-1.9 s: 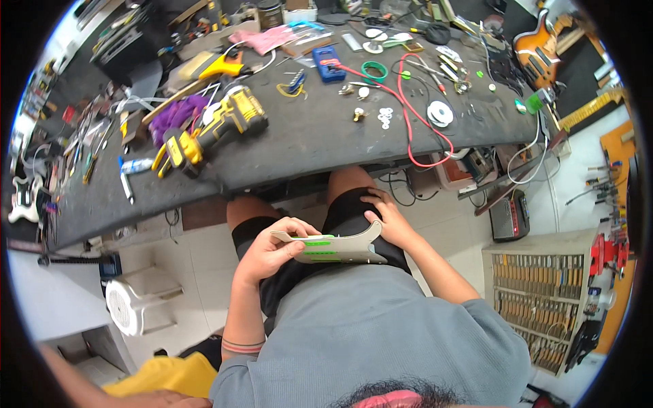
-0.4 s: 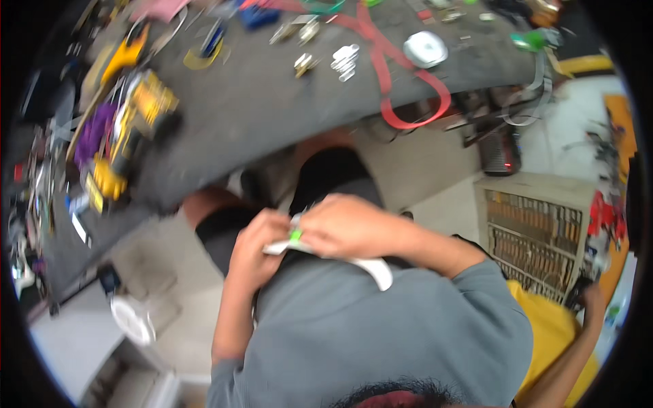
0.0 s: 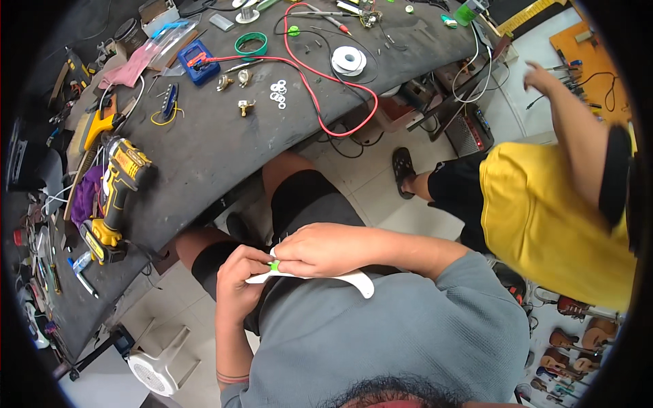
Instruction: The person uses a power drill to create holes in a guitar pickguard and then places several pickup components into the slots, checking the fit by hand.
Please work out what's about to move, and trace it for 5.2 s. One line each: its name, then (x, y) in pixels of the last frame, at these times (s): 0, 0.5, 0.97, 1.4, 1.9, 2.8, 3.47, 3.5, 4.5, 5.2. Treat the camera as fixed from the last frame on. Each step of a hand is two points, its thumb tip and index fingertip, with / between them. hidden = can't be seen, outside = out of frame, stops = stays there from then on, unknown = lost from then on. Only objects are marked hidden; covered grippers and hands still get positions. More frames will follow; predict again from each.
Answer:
white guitar pickguard: (337, 276) (338, 264) (323, 249) (335, 282) (325, 293) stops
green pickup cover: (276, 266) (287, 258) (293, 239) (290, 208) (248, 229) (246, 274) (242, 193) (245, 189) (233, 135) (228, 96)
yellow-handled paintbrush: (97, 124) (97, 124) (97, 124) (97, 124) (97, 124) (97, 124) (97, 124) (97, 124) (147, 185) (178, 244)
left hand: (274, 269)/(267, 266) (288, 263)/(281, 256) (291, 251)/(286, 243) (267, 291)/(276, 292) (257, 232)/(233, 201) (190, 244)/(205, 233) (85, 201)/(86, 187) (76, 177)/(76, 157) (122, 193)/(105, 184) (143, 223)/(141, 213)
right hand: (285, 271)/(294, 264) (292, 261)/(309, 255) (295, 239)/(310, 233) (292, 211)/(298, 210) (268, 247)/(262, 236) (265, 282)/(267, 272) (258, 195)/(243, 192) (261, 192)/(244, 191) (235, 109)/(210, 120) (235, 94)/(205, 91)

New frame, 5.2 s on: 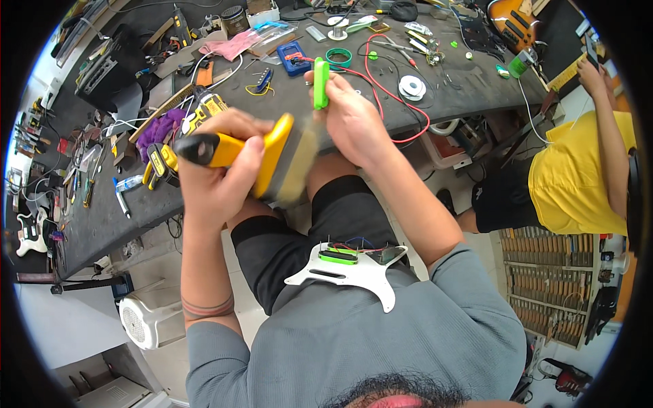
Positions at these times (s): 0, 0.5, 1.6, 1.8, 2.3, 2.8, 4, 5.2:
green pickup cover: (320, 84) (314, 98) (297, 133) (294, 140) (282, 140) (299, 135) (292, 110) (311, 105)
yellow-handled paintbrush: (260, 155) (224, 157) (237, 151) (195, 131) (193, 128) (179, 73) (174, 90) (174, 90)
left hand: (242, 129)/(244, 122) (216, 132)/(215, 135) (211, 127)/(199, 144) (174, 116)/(173, 130) (182, 107)/(177, 123) (180, 90)/(184, 82) (285, 123)/(284, 104) (266, 81)/(258, 77)
right hand: (326, 84)/(305, 76) (321, 92)/(308, 93) (310, 119)/(279, 128) (304, 130)/(280, 134) (293, 136)/(274, 139) (301, 142)/(290, 147) (287, 117)/(294, 103) (309, 115)/(313, 103)

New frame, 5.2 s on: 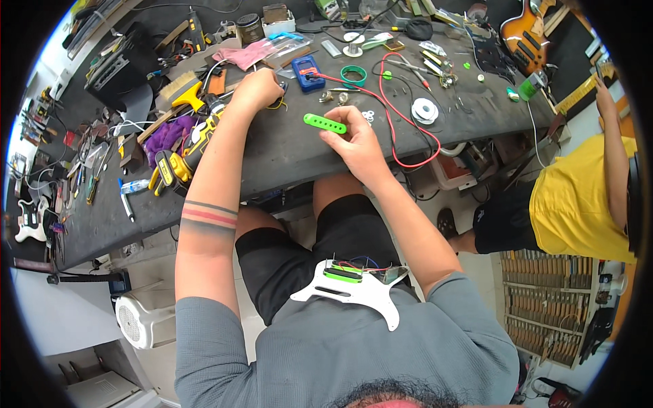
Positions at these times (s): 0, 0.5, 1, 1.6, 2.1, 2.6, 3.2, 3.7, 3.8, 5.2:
green pickup cover: (325, 123) (325, 123) (317, 111) (321, 106) (311, 134) stops
black and blue pickup with yellow wire: (281, 88) (271, 70) (278, 117) (293, 125) (261, 136) (286, 110) (312, 108) (343, 97) (346, 100) hidden
yellow-handled paintbrush: (188, 95) (188, 95) (188, 95) (188, 95) (188, 95) (188, 95) (188, 95) (189, 84) (187, 85) (294, 124)
left hand: (281, 92)/(273, 87) (276, 69)/(271, 63) (285, 115)/(278, 108) (282, 122)/(284, 120) (245, 137)/(259, 128) (265, 125)/(275, 116) (290, 122)/(296, 113) (195, 102)/(208, 91) (193, 104)/(208, 92) (274, 142)/(277, 128)
right hand: (323, 133)/(328, 121) (327, 129)/(326, 121) (326, 121)/(328, 107) (325, 120)/(331, 109) (318, 141)/(319, 126) (318, 119)/(307, 117) (343, 101)/(337, 104) (373, 91)/(364, 98) (375, 94)/(365, 99) (336, 105)/(334, 87)

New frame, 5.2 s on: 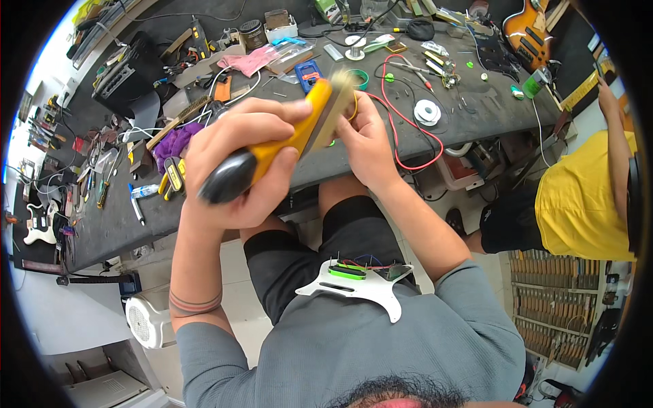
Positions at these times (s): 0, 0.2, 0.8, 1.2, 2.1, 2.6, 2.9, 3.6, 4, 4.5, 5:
green pickup cover: (331, 143) (331, 143) (331, 143) (331, 143) (331, 143) (331, 143) (331, 143) (321, 129) stops
black and blue pickup with yellow wire: hidden (337, 103) (338, 104) (338, 106) (323, 135) (281, 162) (250, 162) (276, 120) (275, 130) (271, 126) (277, 124)
yellow-handled paintbrush: (291, 135) (273, 141) (263, 140) (221, 130) (195, 95) stops
left hand: (272, 152)/(274, 140) (268, 156)/(265, 147) (237, 153)/(224, 149) (229, 137)/(230, 130) (315, 145)/(312, 129) (275, 168)/(272, 144) (243, 168)/(238, 150) (277, 126)/(266, 118) (273, 133)/(264, 124) (264, 128)/(259, 117) (269, 125)/(264, 117)
right hand: (336, 111)/(334, 93) (336, 112)/(335, 93) (328, 114)/(328, 93) (341, 109)/(343, 89) (328, 143)/(336, 122) (319, 170)/(318, 156) (324, 161)/(324, 139) (324, 140)/(330, 127) stops

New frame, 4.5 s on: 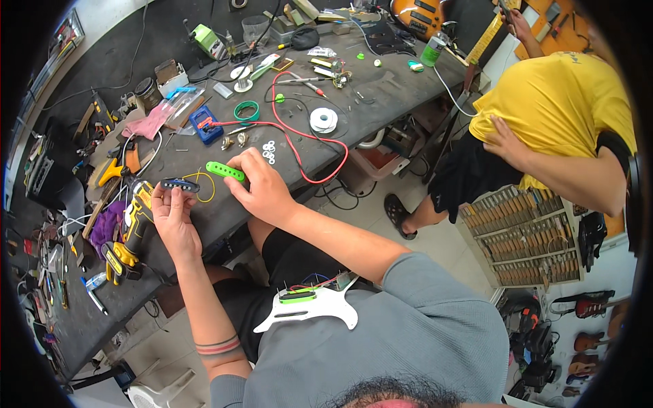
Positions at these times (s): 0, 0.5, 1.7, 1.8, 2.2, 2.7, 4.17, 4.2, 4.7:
green pickup cover: (225, 171) (226, 171) (180, 189) (178, 190) (181, 191) (179, 195) stops
black and blue pickup with yellow wire: (180, 186) (184, 182) hidden hidden (204, 183) (203, 185) (197, 181) (197, 181) (190, 184)
left hand: (174, 190)/(167, 181) (177, 186)/(171, 179) (195, 180)/(186, 173) (196, 180)/(186, 173) (199, 182)/(189, 173) (200, 182)/(187, 175) (202, 189)/(185, 177) (202, 189)/(186, 177) (194, 192)/(180, 178)
right hand: (229, 181)/(233, 167) (230, 181)/(235, 168) (208, 183)/(208, 170) (207, 185)/(207, 170) (209, 185)/(207, 171) (209, 185)/(206, 173) (226, 194)/(215, 184) (226, 195)/(214, 184) (330, 88)/(331, 79)

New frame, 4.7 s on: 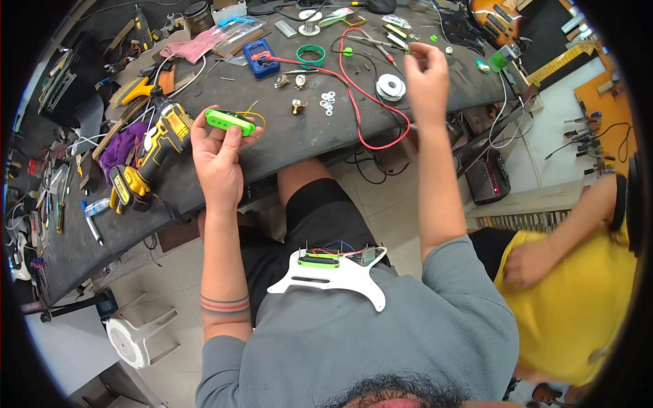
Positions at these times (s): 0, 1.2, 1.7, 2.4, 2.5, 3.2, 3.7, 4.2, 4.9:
white guitar pickguard: (333, 277) (333, 277) (330, 261) (312, 224) stops
green pickup cover: (230, 122) (260, 188) (307, 228) (284, 217) (283, 218) (281, 220) (280, 218) (277, 218) (283, 220)
black and blue pickup with yellow wire: (233, 115) (270, 186) hidden hidden hidden hidden hidden hidden hidden
left hand: (235, 124)/(222, 107) (266, 206)/(258, 155) (300, 245)/(314, 208) (283, 208)/(294, 192) (281, 210)/(292, 194) (277, 215)/(288, 198) (274, 213)/(285, 197) (271, 205)/(281, 199) (279, 231)/(284, 207)
right hand: (406, 58)/(409, 50) (384, 260)/(365, 253) (365, 271)/(346, 258) (316, 165)/(320, 178) (314, 165)/(319, 179) (308, 169)/(310, 179) (304, 168)/(305, 178) (301, 169)/(302, 179) (306, 184)/(311, 184)

